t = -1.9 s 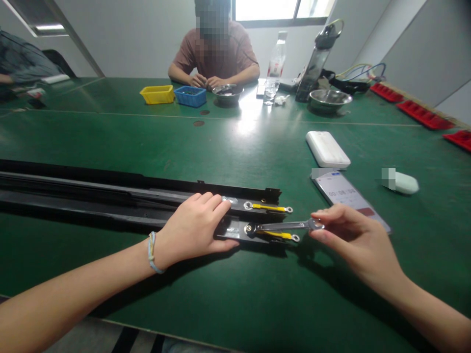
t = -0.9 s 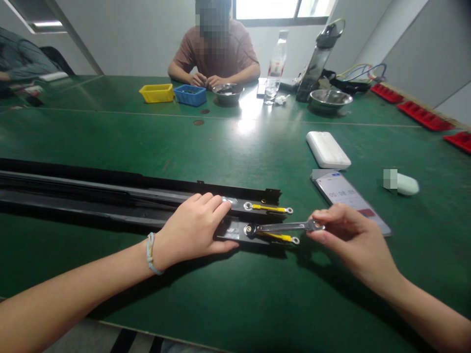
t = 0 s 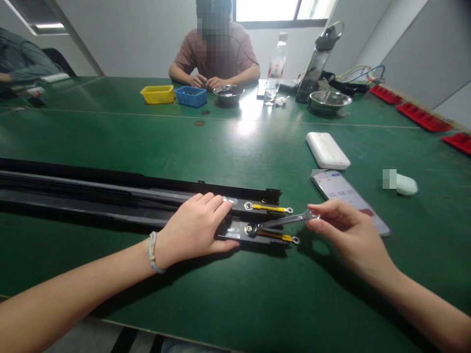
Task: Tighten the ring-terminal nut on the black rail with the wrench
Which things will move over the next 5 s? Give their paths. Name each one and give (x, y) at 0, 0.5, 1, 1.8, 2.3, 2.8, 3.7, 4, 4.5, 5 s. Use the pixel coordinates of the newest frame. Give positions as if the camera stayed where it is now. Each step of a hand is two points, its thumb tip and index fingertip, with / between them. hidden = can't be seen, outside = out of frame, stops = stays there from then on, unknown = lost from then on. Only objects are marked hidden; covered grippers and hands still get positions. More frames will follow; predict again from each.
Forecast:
silver combination wrench: (283, 222) (285, 227) (286, 234) (284, 223) (299, 239) (293, 233) (291, 240) (291, 243) (289, 228) (289, 231)
right hand: (305, 221)/(309, 215) (307, 234)/(318, 227) (307, 252)/(326, 246) (306, 222)/(311, 217) (323, 253)/(343, 250) (315, 242)/(329, 238) (311, 255)/(329, 252) (312, 259)/(331, 258) (311, 230)/(314, 221) (319, 234)/(319, 228)

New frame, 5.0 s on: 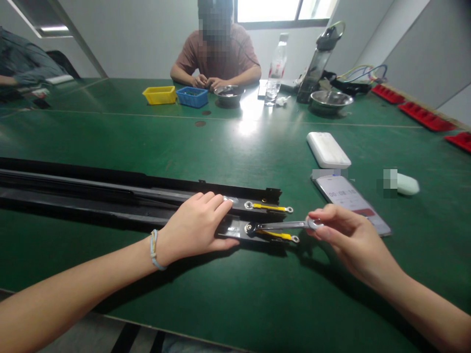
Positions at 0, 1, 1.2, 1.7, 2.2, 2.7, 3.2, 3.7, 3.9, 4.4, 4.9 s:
right hand: (312, 227)/(313, 223) (310, 236)/(309, 224) (309, 216)/(301, 204) (306, 222)/(300, 212) (304, 220)/(299, 212) (311, 250)/(311, 239) (307, 212)/(299, 205) (307, 234)/(312, 226) (308, 241)/(313, 232) (309, 252)/(319, 247) (312, 237)/(319, 235)

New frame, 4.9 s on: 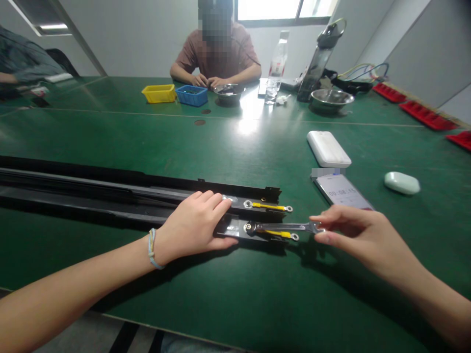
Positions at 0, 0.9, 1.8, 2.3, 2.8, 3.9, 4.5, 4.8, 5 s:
silver combination wrench: (285, 227) (291, 226) (292, 236) (285, 222) (287, 229) (286, 221) (288, 225) (284, 219) (282, 219)
right hand: (310, 237)/(317, 235) (315, 234)/(319, 231) (314, 250)/(326, 247) (311, 220)/(307, 213) (309, 238)/(316, 237) (309, 225)/(311, 222) (311, 229)/(312, 226) (307, 219)/(305, 213) (303, 218)/(303, 213)

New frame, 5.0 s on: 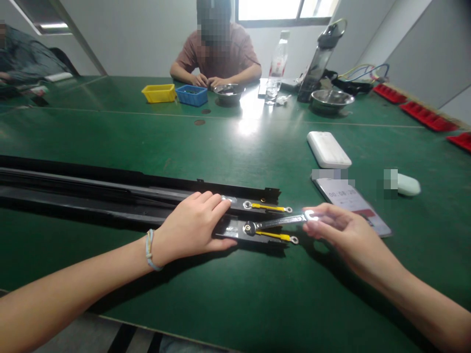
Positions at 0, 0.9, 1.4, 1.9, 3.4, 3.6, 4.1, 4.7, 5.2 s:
silver combination wrench: (281, 222) (288, 239) (283, 225) (285, 228) (287, 227) (288, 238) (285, 238) (284, 229) (286, 241)
right hand: (302, 222)/(302, 216) (307, 256)/(318, 248) (306, 226)/(307, 220) (313, 232)/(316, 227) (316, 229)/(313, 225) (318, 254)/(326, 249) (314, 255)/(320, 245) (311, 233)/(311, 227) (309, 264)/(322, 259)

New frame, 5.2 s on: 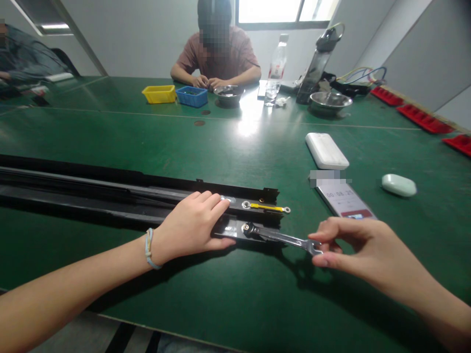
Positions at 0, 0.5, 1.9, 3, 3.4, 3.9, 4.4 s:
silver combination wrench: (283, 237) (281, 225) (280, 224) (279, 239) (279, 234) (277, 221) (284, 238)
right hand: (305, 259)/(317, 254) (307, 229)/(305, 224) (304, 224)/(302, 218) (301, 258)/(316, 257) (304, 247)/(311, 245) (303, 219)/(299, 211) (309, 260)/(320, 246)

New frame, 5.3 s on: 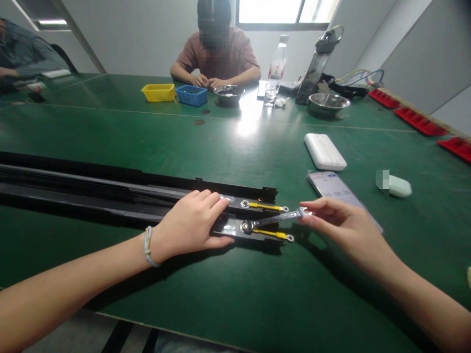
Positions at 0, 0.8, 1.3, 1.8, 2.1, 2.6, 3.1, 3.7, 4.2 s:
silver combination wrench: (277, 219) (278, 229) (278, 223) (274, 218) (278, 226) (283, 230) (275, 221) (279, 234) (276, 222)
right hand: (300, 218)/(299, 212) (301, 250)/(316, 239) (299, 231)/(309, 226) (297, 215)/(296, 210) (301, 237)/(310, 233) (306, 243)/(314, 240) (298, 220)/(296, 211) (299, 253)/(307, 246) (301, 222)/(298, 215)

